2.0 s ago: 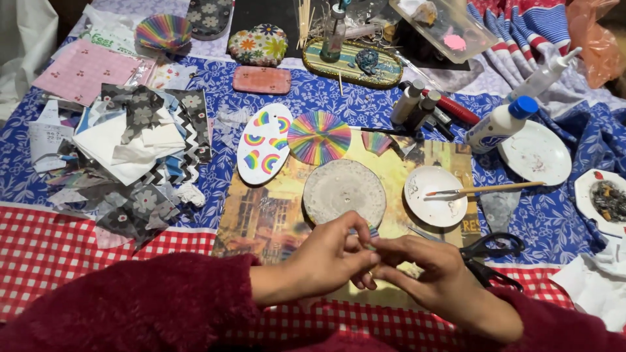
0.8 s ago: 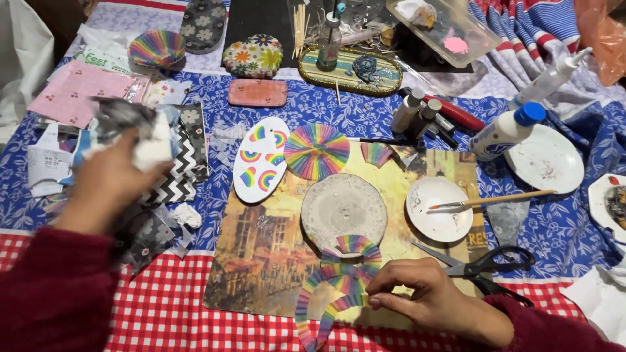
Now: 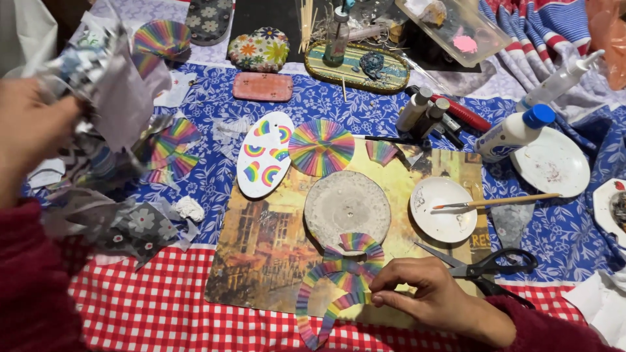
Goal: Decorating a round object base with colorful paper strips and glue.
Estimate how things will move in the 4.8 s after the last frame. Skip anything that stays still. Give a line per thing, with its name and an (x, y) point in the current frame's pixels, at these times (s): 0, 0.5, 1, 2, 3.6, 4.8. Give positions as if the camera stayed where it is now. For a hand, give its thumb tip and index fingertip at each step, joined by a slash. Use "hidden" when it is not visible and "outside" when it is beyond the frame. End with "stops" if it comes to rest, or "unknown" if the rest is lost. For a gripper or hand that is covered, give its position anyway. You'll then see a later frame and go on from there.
bunch of patterned napkins and paper scraps: (98, 88) (74, 81) (126, 151) (118, 173) stops
left hand: (78, 112)/(64, 120) (60, 153)/(47, 129) (193, 168)/(201, 127) (203, 131)/(206, 121) (166, 131)/(173, 126) (146, 131)/(161, 116)

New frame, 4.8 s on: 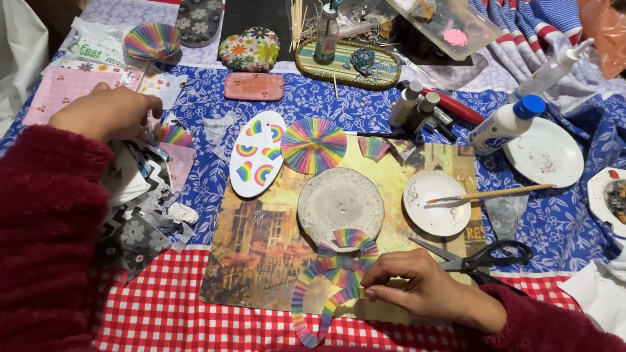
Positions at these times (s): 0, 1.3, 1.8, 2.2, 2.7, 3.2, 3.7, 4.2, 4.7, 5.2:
long narrow rainbow paper strip: (318, 325) (318, 323) (319, 321) (325, 316) (342, 310) (358, 266) (329, 198) (319, 216) (336, 215) (338, 222)
small rainbow pleated paper ring: (348, 257) (348, 257) (348, 257) (348, 257) (358, 268) (249, 219) (213, 205) stops
wide rainbow pleated paper ring: hidden (161, 110) (276, 97) (270, 141) stops
left hand: (141, 136)/(156, 121) (137, 89)/(146, 73) (236, 94)/(234, 77) (251, 147)/(231, 123) (349, 255)/(346, 235) (245, 210)/(241, 205) (342, 214)/(342, 186) (333, 173)/(329, 171) (334, 167)/(330, 160) (344, 189)/(358, 178)
right hand: (371, 294)/(369, 287) (371, 292)/(368, 286) (371, 294)/(370, 289) (376, 290)/(373, 282) (401, 286)/(395, 280) (433, 231)/(425, 219) (390, 204)/(381, 189) (383, 181)/(382, 173) (376, 193)/(373, 182) (379, 194)/(376, 186)

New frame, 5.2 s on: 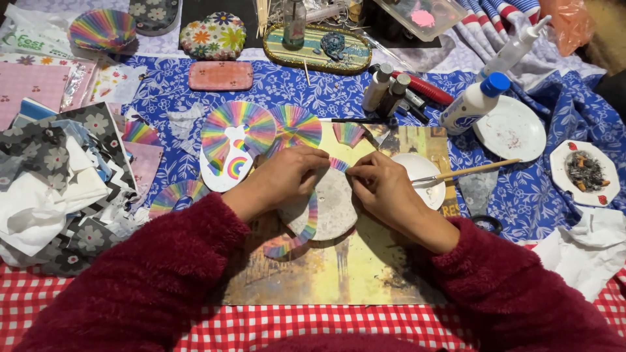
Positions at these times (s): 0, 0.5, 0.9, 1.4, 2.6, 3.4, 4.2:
long narrow rainbow paper strip: (312, 210) (306, 236) (297, 248) (317, 161) stops
left hand: (316, 176)/(329, 165) (333, 191)/(333, 178) (348, 214)/(345, 166) (341, 210)/(347, 169) (338, 213)/(349, 172) (338, 212)/(355, 177) (339, 212)/(357, 181)
right hand: (351, 179)/(348, 172) (356, 190)/(351, 181) (367, 168)/(367, 159) (358, 177)/(361, 171) (358, 178)/(358, 174) (371, 181)/(366, 174) (377, 189)/(364, 179)

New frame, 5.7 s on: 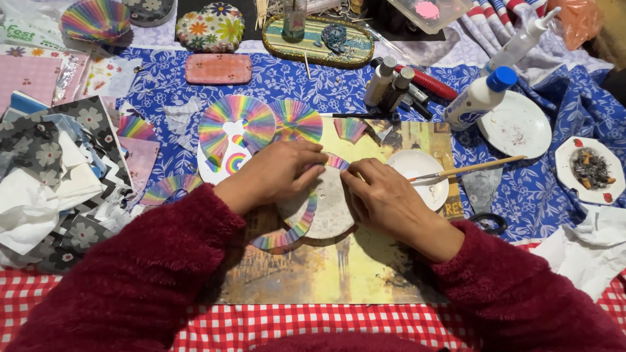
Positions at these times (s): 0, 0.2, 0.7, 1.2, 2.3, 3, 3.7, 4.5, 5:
left hand: (322, 179)/(325, 159) (321, 167)/(322, 150) (313, 157)/(312, 150) (309, 163)/(297, 152) (300, 152)/(287, 157) (307, 173)/(325, 160) (309, 174)/(320, 162) (306, 167)/(295, 154) (323, 201)/(333, 197)
right hand: (351, 193)/(343, 174) (351, 191)/(341, 171) (338, 196)/(338, 169) (335, 198)/(336, 165) (327, 203)/(325, 162) (326, 205)/(333, 157) (337, 232)/(367, 172) (380, 193)/(377, 176) (467, 260)/(459, 228)

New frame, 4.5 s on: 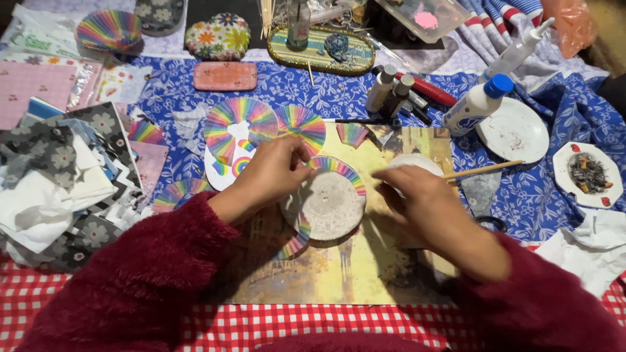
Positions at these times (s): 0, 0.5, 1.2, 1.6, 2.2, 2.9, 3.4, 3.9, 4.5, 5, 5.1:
long narrow rainbow paper strip: (302, 210) (306, 223) (314, 236) (311, 234) (320, 236) (305, 215) (328, 218) (336, 218) (336, 221) stops
black-handled scissors: (488, 225) (488, 225) (451, 252) (453, 257) (419, 296) (376, 243) (369, 236) (371, 233) (368, 235) stops
left hand: (311, 171)/(300, 158) (328, 204)/(337, 200) (326, 227)/(350, 201) (323, 232)/(353, 204) (327, 237)/(358, 204) (316, 224)/(341, 191) (330, 231)/(357, 199) (338, 229)/(360, 199) (338, 234)/(359, 203) stops
right hand: (384, 197)/(381, 179) (471, 265)/(463, 232) (469, 277)/(457, 223) (471, 281)/(462, 237) (444, 318)/(414, 285) (391, 286)/(377, 263) (394, 286)/(367, 265) (394, 280)/(366, 261) (388, 279)/(365, 263) stops

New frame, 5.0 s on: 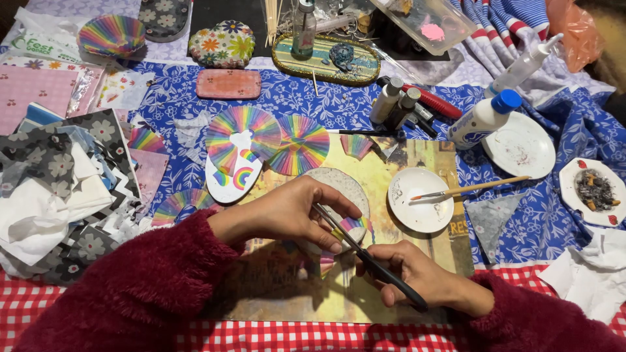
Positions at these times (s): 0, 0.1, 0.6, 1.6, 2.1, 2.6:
long narrow rainbow paper strip: (331, 244) (330, 245) (326, 256) (270, 285) (246, 272) (246, 272)
black-handled scissors: (365, 256) (365, 256) (364, 255) (426, 273) stops
short rainbow paper snippet: hidden hidden (354, 226) hidden hidden (308, 320)
left hand: (334, 250)/(358, 217) (334, 250)/(358, 217) (334, 249)/(358, 218) (274, 284)/(284, 262) (317, 342)/(311, 327) (304, 308)/(310, 297)
right hand: (386, 299)/(361, 275) (386, 300)/(362, 276) (379, 300)/(368, 277) (464, 222)/(463, 216) (466, 174)/(462, 185) (482, 164)/(465, 170)

